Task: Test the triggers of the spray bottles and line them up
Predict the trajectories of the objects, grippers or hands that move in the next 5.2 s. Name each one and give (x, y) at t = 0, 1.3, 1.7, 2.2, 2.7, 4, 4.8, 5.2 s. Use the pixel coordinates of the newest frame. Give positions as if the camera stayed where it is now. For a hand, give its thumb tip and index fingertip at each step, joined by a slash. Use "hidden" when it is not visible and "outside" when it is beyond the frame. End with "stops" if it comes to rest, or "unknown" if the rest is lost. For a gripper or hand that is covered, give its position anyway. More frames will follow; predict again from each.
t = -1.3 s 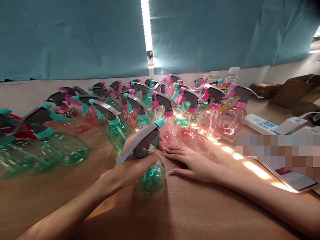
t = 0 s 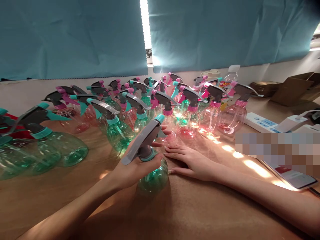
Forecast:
green spray bottle with grey and teal trigger: (150, 162) (151, 164) (152, 166) (151, 166) (152, 166) hidden (120, 186) (77, 188)
right hand: (171, 175)/(163, 155) (172, 175)/(163, 155) (171, 174)/(164, 156) (171, 174)/(164, 155) (171, 174)/(164, 155) (171, 175)/(163, 156) (126, 225)/(132, 178) (61, 220)/(84, 174)

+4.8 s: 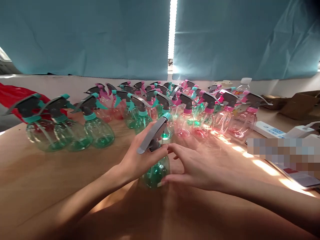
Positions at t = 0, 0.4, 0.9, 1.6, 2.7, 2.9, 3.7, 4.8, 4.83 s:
green spray bottle with grey and teal trigger: (155, 157) (120, 157) (120, 132) (121, 126) (120, 122) stops
green spray bottle with grey and teal trigger: (142, 120) (142, 120) (142, 120) (142, 120) (141, 128) (144, 135) (165, 146) stops
left hand: (167, 145)/(169, 130) (111, 145)/(108, 124) (98, 153)/(101, 152) (97, 149)/(104, 149) (106, 152)/(109, 150) (128, 149)/(123, 133) (173, 130)/(179, 119) (172, 133)/(179, 120) (172, 133)/(178, 121)
right hand: (161, 184)/(161, 155) (111, 176)/(123, 148) (110, 143)/(125, 132) (114, 136)/(126, 128) (140, 107)/(145, 111) (144, 114)/(149, 117) (193, 129)/(194, 142) (185, 159)/(181, 150) (185, 159)/(181, 150)

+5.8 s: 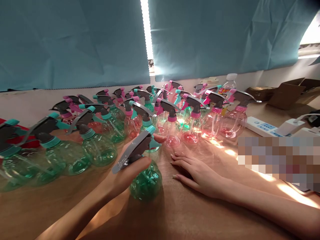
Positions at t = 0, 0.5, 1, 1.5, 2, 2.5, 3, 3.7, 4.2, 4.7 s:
left hand: (151, 157)/(163, 142) (159, 163)/(162, 134) (156, 156)/(160, 137) (153, 162)/(164, 134) (152, 162)/(163, 139) (151, 161)/(157, 158) (155, 155)/(163, 134) (156, 155)/(165, 136) stops

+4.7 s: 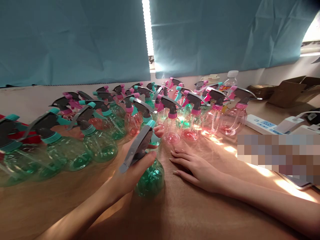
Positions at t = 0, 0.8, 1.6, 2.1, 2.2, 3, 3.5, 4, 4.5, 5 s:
left hand: (156, 151)/(165, 132) (156, 151)/(165, 132) (150, 153)/(156, 151) (156, 151)/(160, 128) (156, 150)/(160, 128) (156, 151)/(161, 125) (155, 154)/(165, 131) (154, 154)/(165, 132) (150, 155)/(163, 139) (152, 154)/(162, 136)

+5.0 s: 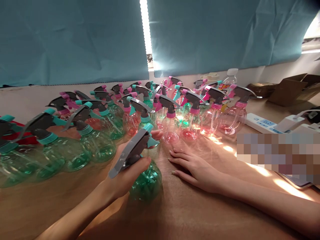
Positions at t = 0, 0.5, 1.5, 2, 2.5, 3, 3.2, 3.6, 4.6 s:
green spray bottle with grey and teal trigger: (143, 169) (144, 169) (144, 169) (144, 169) (144, 169) (143, 173) (145, 171) (149, 169) (125, 157)
left hand: (148, 156)/(160, 136) (152, 155)/(160, 131) (151, 153)/(159, 131) (150, 153)/(156, 129) (148, 155)/(155, 136) (147, 160)/(157, 147) (153, 158)/(163, 143) (156, 154)/(162, 141) (99, 183)/(102, 173)
right hand: (174, 174)/(168, 161) (174, 174)/(167, 161) (174, 174)/(167, 160) (174, 173)/(167, 161) (174, 173)/(168, 161) (174, 173)/(168, 160) (174, 173)/(168, 160) (175, 190)/(165, 166) (114, 176)/(119, 149)

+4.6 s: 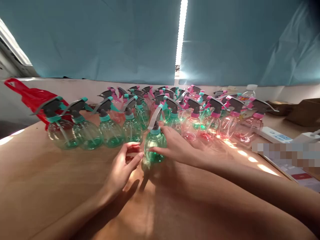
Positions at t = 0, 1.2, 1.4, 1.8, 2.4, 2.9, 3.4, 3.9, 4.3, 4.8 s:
green spray bottle with grey and teal trigger: (155, 139) (152, 124) stops
green spray bottle with grey and teal trigger: (174, 121) (174, 121) (174, 121) (171, 123) (173, 125) (182, 142) (195, 150) (200, 149) (194, 141) (191, 139)
left hand: (142, 150)/(141, 146) (158, 165)/(161, 166) (158, 164)/(160, 165) (158, 165)/(161, 165) (158, 165)/(161, 165) (176, 152)/(168, 136) (208, 137)/(206, 121) (216, 136)/(217, 129) (205, 131)/(212, 119) (200, 130)/(207, 120)
right hand: (151, 149)/(155, 131) (148, 133)/(154, 116) (163, 129)/(166, 124) (170, 121)/(177, 112) (169, 120)/(173, 119) (176, 142)/(183, 133) (201, 168)/(200, 139) (201, 172)/(195, 137) (202, 171)/(194, 146) (203, 169)/(195, 149)

